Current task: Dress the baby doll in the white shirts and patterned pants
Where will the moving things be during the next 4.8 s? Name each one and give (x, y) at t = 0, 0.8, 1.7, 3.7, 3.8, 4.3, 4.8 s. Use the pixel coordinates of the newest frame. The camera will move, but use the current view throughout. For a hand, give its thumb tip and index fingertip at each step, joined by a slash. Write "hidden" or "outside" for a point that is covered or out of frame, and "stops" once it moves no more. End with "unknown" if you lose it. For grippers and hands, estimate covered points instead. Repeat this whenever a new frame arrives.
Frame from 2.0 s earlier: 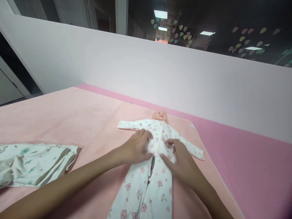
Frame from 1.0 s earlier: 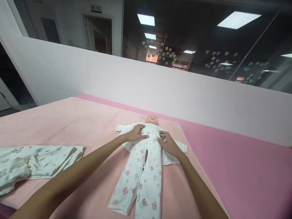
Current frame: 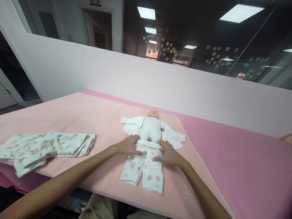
pink-patterned baby pants: (145, 164) (144, 176) outside (86, 121) stops
pink-patterned white baby shirt: (165, 132) (165, 132) (165, 132) (165, 132) (165, 132) (139, 129) (138, 129)
left hand: (143, 152)/(139, 144) (136, 180)/(133, 169) outside (83, 120)/(78, 119) (97, 120)/(91, 118) (140, 124)/(137, 122) (136, 121)/(136, 121)
right hand: (153, 157)/(158, 150) (150, 184)/(156, 183) outside (158, 157)/(159, 155) (152, 148)/(153, 146) (140, 125)/(142, 121) (142, 127)/(142, 120)

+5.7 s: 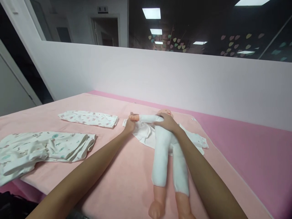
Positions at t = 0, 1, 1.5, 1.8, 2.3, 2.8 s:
baby doll: (166, 134) (165, 138) (161, 138) (159, 137) (157, 135) (162, 136)
pink-patterned white baby shirt: hidden (186, 144) (185, 147) (184, 146) (179, 144) (186, 148)
right hand: (156, 122)/(157, 116) (183, 137)/(180, 130) (189, 141)/(184, 134) (189, 142)/(184, 135) (188, 140)/(185, 132) (187, 138)/(186, 131)

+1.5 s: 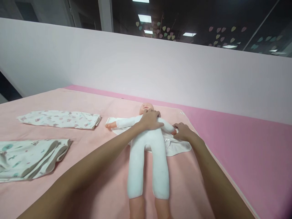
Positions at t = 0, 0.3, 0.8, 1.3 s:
pink-patterned white baby shirt: (172, 142) (171, 142) (167, 140) (172, 144)
left hand: (163, 124)/(160, 119) (160, 122)/(158, 117) (156, 118)/(154, 113) (140, 120)/(140, 117)

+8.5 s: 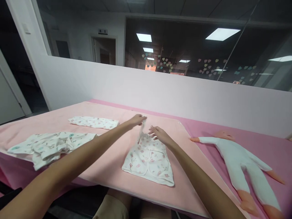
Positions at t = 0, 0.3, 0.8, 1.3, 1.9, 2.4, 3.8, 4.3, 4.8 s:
pink-patterned white baby shirt: (148, 158) (149, 159) (149, 159) (138, 155) (138, 153) (139, 152) (130, 150) (108, 133) (92, 121)
left hand: (148, 116)/(146, 122) (151, 133)/(150, 134) (148, 147)/(149, 147) (148, 134)/(144, 137) (145, 139)/(138, 137) (140, 155)/(147, 146) (132, 144)/(133, 140) unknown
right hand: (151, 126)/(149, 130) (159, 137)/(161, 140) (159, 146)/(165, 149) (142, 140)/(143, 140) (148, 144)/(150, 145) (146, 135)/(146, 135) (132, 155)/(131, 148) (121, 158)/(121, 160) (116, 213)/(113, 211)

